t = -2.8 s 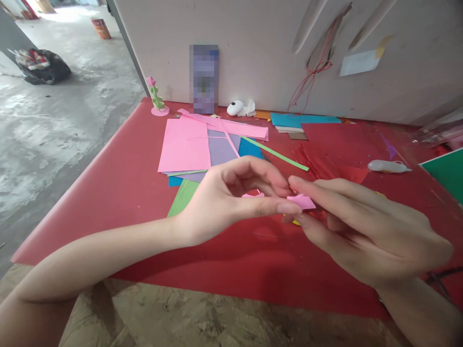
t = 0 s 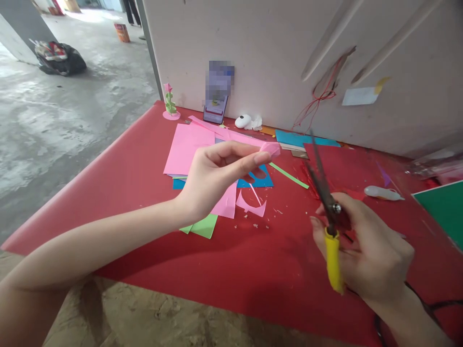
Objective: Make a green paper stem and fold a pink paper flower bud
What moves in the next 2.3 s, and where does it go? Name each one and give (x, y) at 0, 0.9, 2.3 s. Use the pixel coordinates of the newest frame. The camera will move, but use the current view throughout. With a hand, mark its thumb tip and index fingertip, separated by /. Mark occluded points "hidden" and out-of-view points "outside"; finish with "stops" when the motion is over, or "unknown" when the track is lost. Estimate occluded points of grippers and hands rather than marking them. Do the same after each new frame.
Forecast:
small folded pink paper: (271, 149) (275, 152) (278, 164)
scissors with yellow and red handles: (330, 212) (318, 212) (318, 212)
left hand: (272, 151)/(269, 159) (274, 158)/(273, 165) (291, 172)/(270, 181)
right hand: (321, 219)/(319, 204) (314, 229)/(318, 204) (320, 228)/(324, 205)

